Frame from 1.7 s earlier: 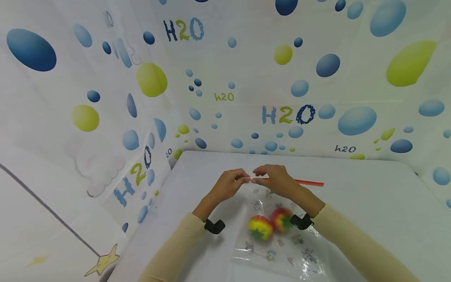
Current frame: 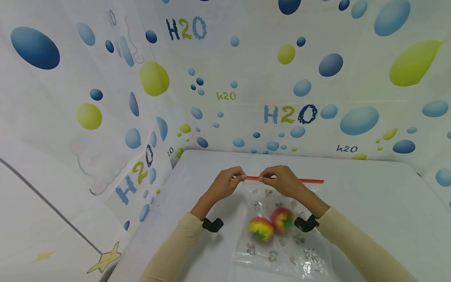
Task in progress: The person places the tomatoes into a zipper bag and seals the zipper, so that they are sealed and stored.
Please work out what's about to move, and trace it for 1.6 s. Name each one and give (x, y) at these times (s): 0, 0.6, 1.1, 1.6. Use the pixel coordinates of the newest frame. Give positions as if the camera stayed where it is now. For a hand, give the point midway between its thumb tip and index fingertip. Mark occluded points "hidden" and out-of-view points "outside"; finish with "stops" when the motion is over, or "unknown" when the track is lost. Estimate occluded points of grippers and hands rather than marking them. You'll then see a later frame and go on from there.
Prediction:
clear zipper bag with red seal: (283, 227) (277, 223) (272, 222) (272, 222)
red and yellow tomato: (261, 230) (260, 230) (253, 229) (251, 227)
mostly red tomato: (283, 219) (280, 217) (275, 218) (273, 218)
left hand: (240, 178) (233, 178) (229, 176) (229, 174)
right hand: (254, 180) (269, 179) (292, 177) (300, 177)

